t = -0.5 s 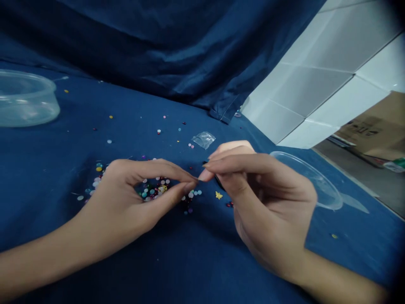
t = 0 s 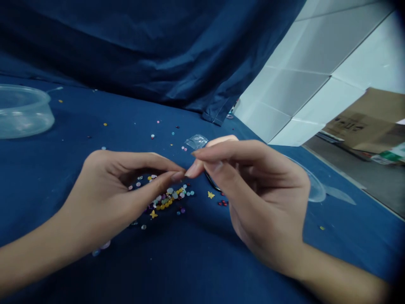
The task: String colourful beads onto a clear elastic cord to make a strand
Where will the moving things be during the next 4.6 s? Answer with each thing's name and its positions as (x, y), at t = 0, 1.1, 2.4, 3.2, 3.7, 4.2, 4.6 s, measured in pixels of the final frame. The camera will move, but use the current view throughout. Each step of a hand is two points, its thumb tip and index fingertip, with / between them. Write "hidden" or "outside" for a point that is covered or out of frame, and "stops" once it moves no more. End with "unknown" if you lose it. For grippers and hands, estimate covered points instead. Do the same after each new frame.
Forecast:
black pliers: (212, 182) (222, 174) (216, 154) (185, 185) stops
bead strand on clear elastic cord: (166, 200) (156, 200) (154, 197) (159, 198) stops
left hand: (183, 174)/(192, 168) (176, 157)/(173, 154) (173, 152)/(171, 151) (180, 162)/(179, 158) (189, 172)/(183, 169) stops
right hand: (210, 156)/(197, 152) (219, 176)/(219, 173) (191, 160)/(198, 170) (189, 186)/(191, 186) stops

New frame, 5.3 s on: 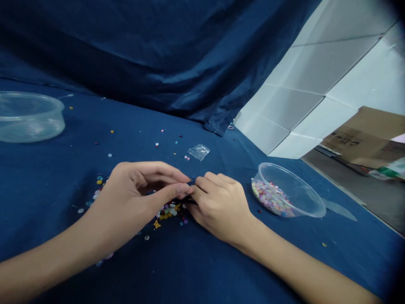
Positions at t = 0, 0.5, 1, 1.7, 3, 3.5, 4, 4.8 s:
black pliers: (189, 200) (195, 184) (209, 170) (209, 172) (208, 173) (209, 173) (214, 169) (214, 169)
bead strand on clear elastic cord: (168, 211) (167, 209) (169, 209) (159, 198) (176, 173) stops
left hand: (195, 187)/(192, 186) (191, 174)/(184, 172) (175, 189)/(185, 181) (172, 156)/(165, 187) (185, 198)/(182, 159) (179, 223)/(184, 178) (181, 219)/(185, 180) (139, 246)/(155, 176)
right hand: (190, 195)/(194, 198) (193, 186)/(199, 187) (204, 168)/(205, 169) (203, 171)/(205, 170) (202, 172)/(205, 171) (199, 172)/(205, 171) outside/(218, 287) (129, 245)/(161, 179)

